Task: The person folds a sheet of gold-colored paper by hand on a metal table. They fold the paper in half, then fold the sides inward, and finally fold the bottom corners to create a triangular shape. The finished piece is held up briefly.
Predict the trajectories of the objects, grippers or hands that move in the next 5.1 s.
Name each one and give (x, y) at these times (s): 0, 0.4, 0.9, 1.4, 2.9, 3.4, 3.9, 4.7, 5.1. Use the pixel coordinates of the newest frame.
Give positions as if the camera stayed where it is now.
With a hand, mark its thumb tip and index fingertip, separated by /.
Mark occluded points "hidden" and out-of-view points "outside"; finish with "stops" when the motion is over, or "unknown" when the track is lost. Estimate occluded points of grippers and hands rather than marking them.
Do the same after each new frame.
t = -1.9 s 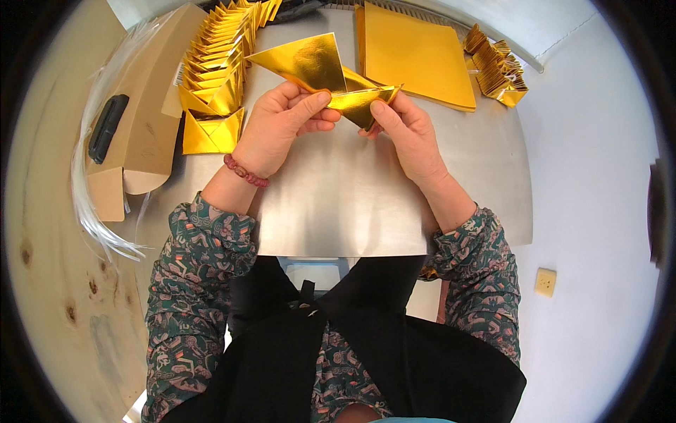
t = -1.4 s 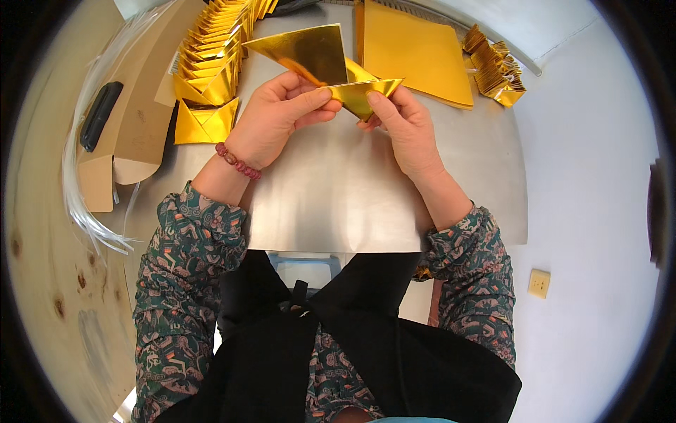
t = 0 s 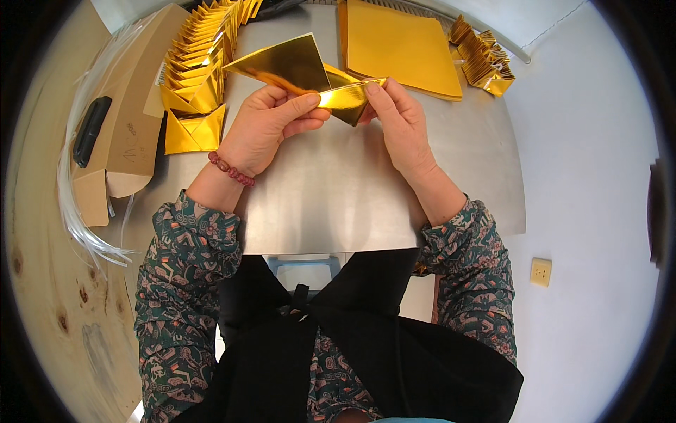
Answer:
right hand: (368, 85)/(356, 95) (369, 86)/(358, 94) (378, 85)/(361, 93) (373, 86)/(362, 94) (367, 90)/(361, 101) (365, 95)/(361, 105) (376, 87)/(362, 100) (363, 97)/(358, 114) (359, 103)/(355, 118)

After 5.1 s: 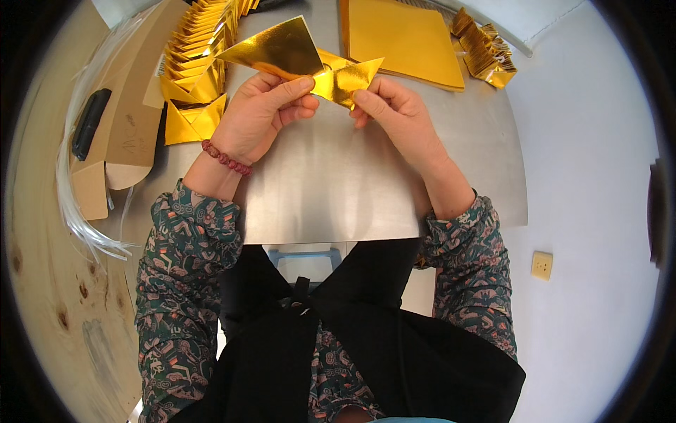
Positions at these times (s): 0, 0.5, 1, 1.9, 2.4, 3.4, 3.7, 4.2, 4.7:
partly folded gold foil paper: (313, 63) (312, 62) (307, 58) (314, 64) (316, 64) (323, 70) (325, 72) (315, 69) (313, 69)
left hand: (301, 80)/(309, 77) (299, 79)/(307, 76) (294, 75)/(300, 73) (300, 80)/(305, 79) (301, 80)/(308, 79) (310, 85)/(317, 84) (313, 86)/(320, 87) (301, 79)/(313, 82) (300, 80)/(310, 81)
right hand: (358, 92)/(355, 108) (353, 100)/(352, 111) (358, 94)/(346, 106) (348, 103)/(343, 113) (349, 101)/(353, 114) (371, 81)/(365, 95) (385, 74)/(374, 93) (367, 85)/(361, 111) (354, 97)/(350, 118)

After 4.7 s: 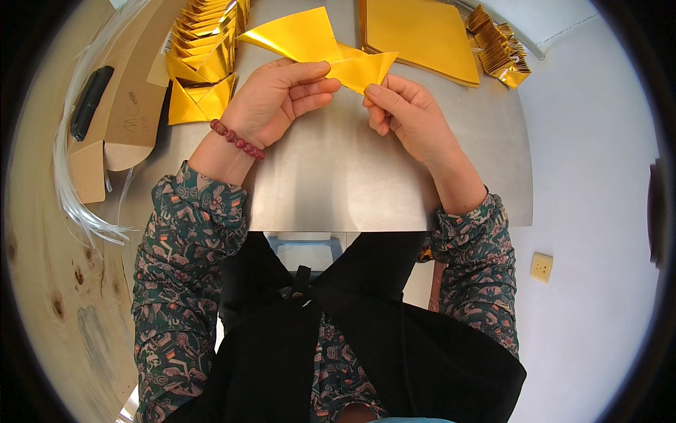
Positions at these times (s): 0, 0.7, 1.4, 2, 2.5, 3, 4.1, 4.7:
partly folded gold foil paper: (328, 53) (350, 57) (351, 61) (354, 61) (355, 66) (344, 58) (382, 88) (376, 83)
left hand: (315, 63)/(324, 65) (335, 68)/(341, 72) (330, 62)/(337, 72) (334, 67)/(345, 73) (345, 82)/(353, 84) (336, 70)/(342, 73) (360, 100)/(361, 104) (356, 88)/(360, 98)
right hand: (370, 84)/(365, 105) (361, 95)/(365, 73) (365, 97)/(372, 86) (370, 94)/(370, 82) (370, 98)/(372, 89) (394, 70)/(401, 50) (401, 64)/(401, 59) (397, 63)/(392, 53)

